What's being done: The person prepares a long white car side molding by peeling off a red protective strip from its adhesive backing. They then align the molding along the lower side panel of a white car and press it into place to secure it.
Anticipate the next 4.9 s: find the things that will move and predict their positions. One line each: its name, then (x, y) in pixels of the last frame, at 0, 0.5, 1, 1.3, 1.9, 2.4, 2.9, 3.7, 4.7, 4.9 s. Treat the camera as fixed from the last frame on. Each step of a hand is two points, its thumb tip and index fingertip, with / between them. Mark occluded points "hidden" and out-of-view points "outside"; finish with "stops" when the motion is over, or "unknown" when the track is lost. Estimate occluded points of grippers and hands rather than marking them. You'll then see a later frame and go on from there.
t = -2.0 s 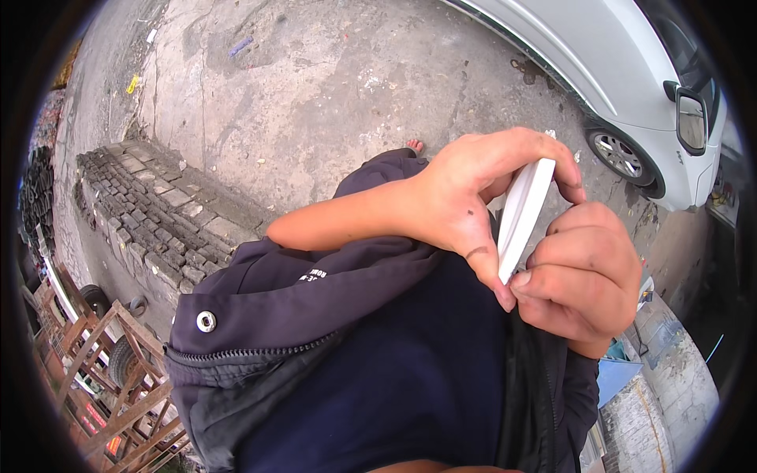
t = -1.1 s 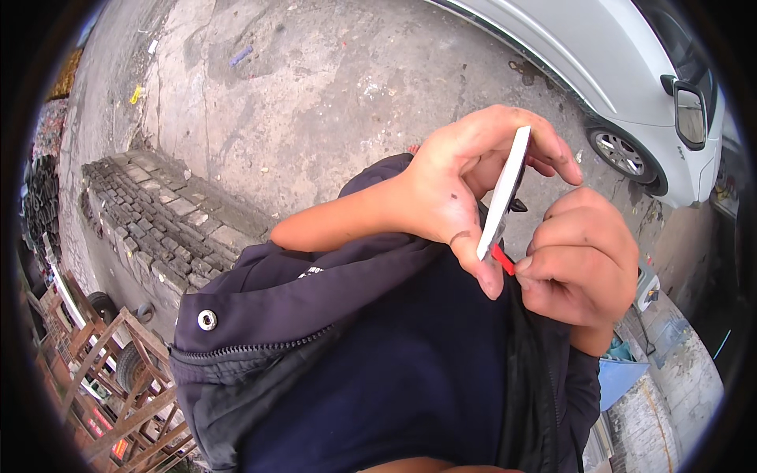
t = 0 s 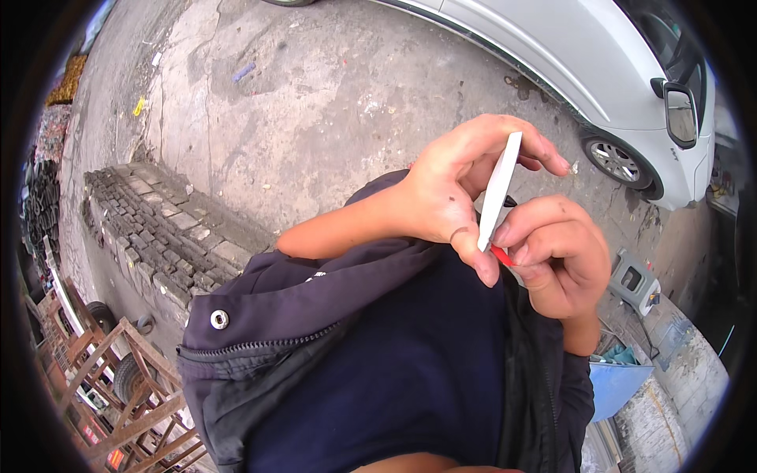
long white car side molding: (499, 192) (518, 204) (565, 279) (573, 298) (594, 312) (597, 315) (503, 271) (218, 332) (456, 381) (446, 384)
red protective backing strip: (502, 255) (514, 261) (545, 302) (559, 322) (591, 327) (558, 322) (531, 231) (589, 229) hidden hidden
left hand: (476, 300)/(545, 142) (500, 307)/(546, 147) (546, 338)/(586, 238) (554, 345)/(597, 270) (554, 377)/(593, 270) (566, 375)/(587, 280) (349, 449)/(336, 302) unknown
right hand: (507, 261)/(522, 251) (526, 263)/(546, 251) (563, 306)/(566, 303) (570, 325)/(566, 328) (590, 297)/(585, 301) (562, 336)/(557, 326) (590, 227)/(585, 239) (630, 230)/(623, 238) (489, 359)/(436, 333) (483, 395)/(408, 334)

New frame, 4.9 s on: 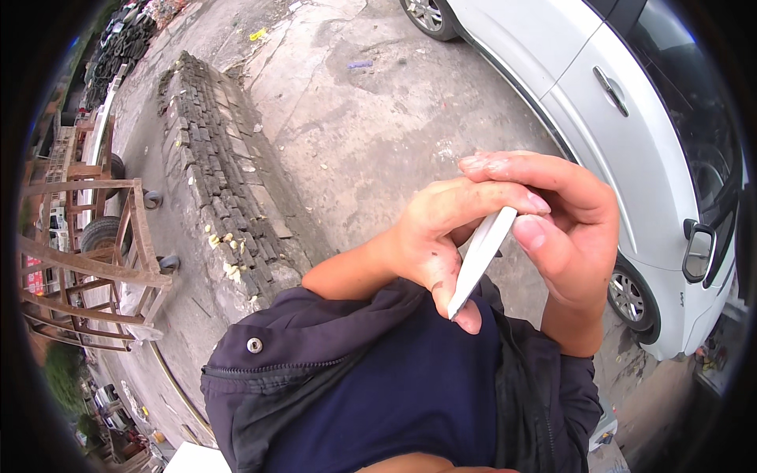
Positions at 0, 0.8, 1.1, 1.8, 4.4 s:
long white car side molding: (481, 258) (464, 269) (464, 274) (466, 274) hidden
left hand: (453, 344)/(534, 205) (433, 362)/(520, 221) (439, 364)/(523, 224) (441, 360)/(522, 223) unknown

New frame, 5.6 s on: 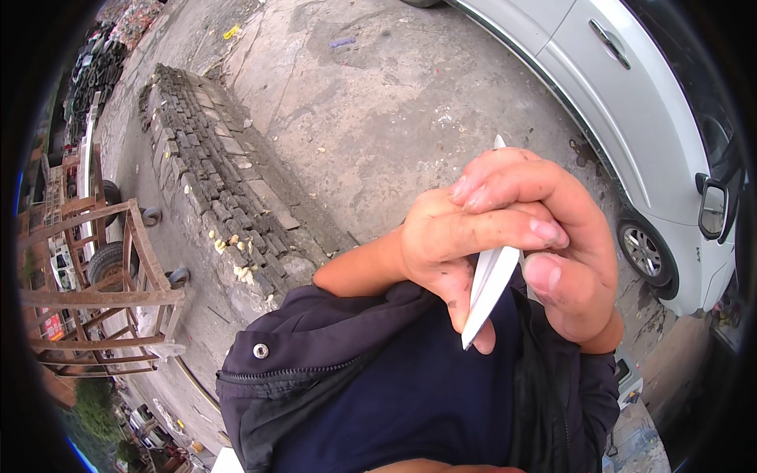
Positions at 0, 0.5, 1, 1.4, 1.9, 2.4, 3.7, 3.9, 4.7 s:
long white car side molding: hidden (497, 268) (495, 262) (495, 263) (489, 261) hidden (485, 259) (486, 257) (490, 250)
right hand: (539, 281)/(483, 197) (535, 280)/(483, 192) (535, 273)/(482, 189) (532, 275)/(483, 189) (524, 261)/(474, 187) (523, 263)/(474, 189) (525, 256)/(474, 181) (522, 254)/(473, 180) (528, 255)/(481, 172)

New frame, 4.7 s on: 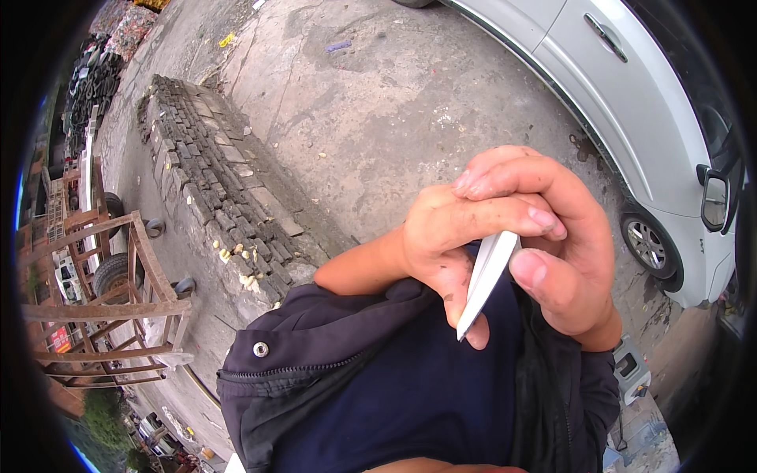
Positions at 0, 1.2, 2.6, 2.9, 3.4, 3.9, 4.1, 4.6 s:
long white car side molding: (491, 263) (493, 249) (507, 219) (509, 219) (507, 219) (506, 219) (503, 221) (498, 225)
left hand: (467, 346)/(544, 218) (467, 352)/(547, 204) (502, 311)/(548, 175) (506, 309)/(549, 174) (513, 301)/(546, 176) (509, 303)/(544, 172) (504, 307)/(540, 175) (507, 306)/(535, 177)
right hand: (526, 272)/(479, 187) (523, 259)/(481, 174) (536, 258)/(540, 226) (534, 251)/(539, 224) (532, 238)/(538, 220) (530, 238)/(537, 221) (530, 238)/(533, 222) (524, 239)/(528, 224)

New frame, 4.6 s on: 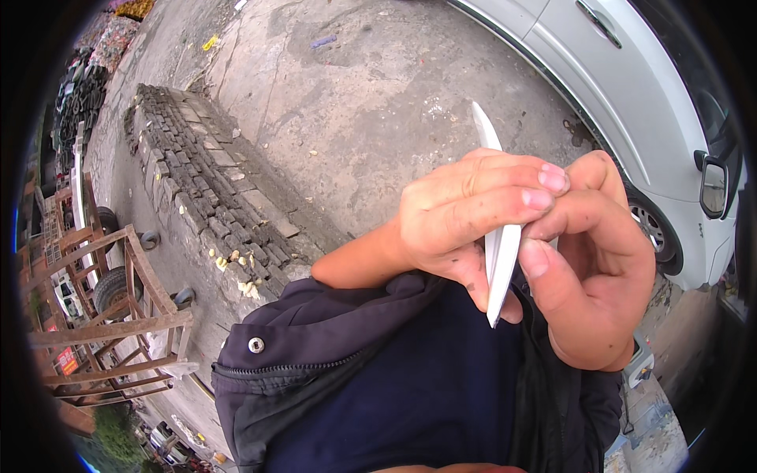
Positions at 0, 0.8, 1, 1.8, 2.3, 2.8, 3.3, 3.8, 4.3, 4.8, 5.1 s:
long white car side molding: (503, 241) (501, 239) (502, 239) (506, 233) (508, 225) (518, 226) (532, 222) (535, 221) (538, 219) (529, 230) (510, 226)
left hand: (512, 322)/(543, 191) (496, 337)/(542, 192) (499, 336)/(542, 193) (518, 320)/(544, 182) (511, 320)/(545, 177) (518, 320)/(555, 180) (540, 307)/(569, 173) unknown
right hand: (531, 259)/(535, 243) (538, 257)/(547, 228) (529, 269)/(539, 235) (536, 246)/(540, 231) (549, 214)/(552, 195) (547, 242)/(551, 221) (560, 231)/(566, 218) (568, 231)/(571, 212) (567, 231)/(571, 216) (558, 239)/(559, 226) (539, 235)/(540, 223)

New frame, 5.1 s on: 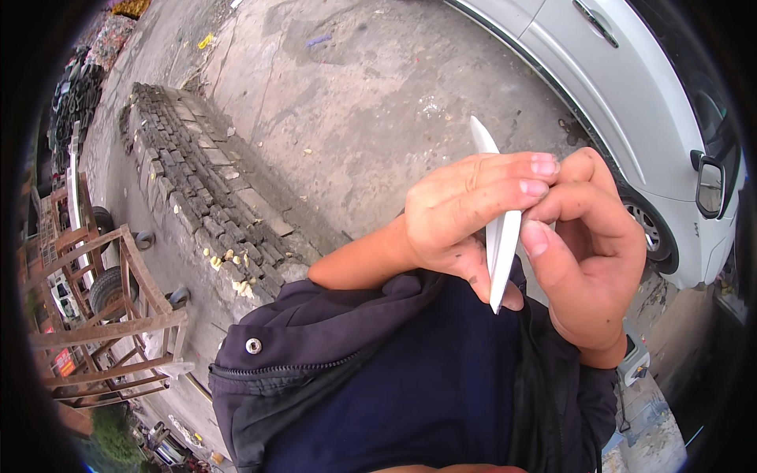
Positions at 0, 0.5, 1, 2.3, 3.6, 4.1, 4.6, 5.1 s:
long white car side molding: (503, 229) (470, 229) (403, 210) (391, 201) (385, 202) stops
left hand: (521, 310)/(539, 182) (485, 316)/(502, 179) (407, 275)/(381, 183) (396, 221)/(376, 195) (367, 195)/(367, 198) stops
right hand: (532, 239)/(533, 227) (508, 230)/(509, 205) (408, 216)/(408, 169) (396, 218)/(385, 194) (392, 207)/(383, 188) stops

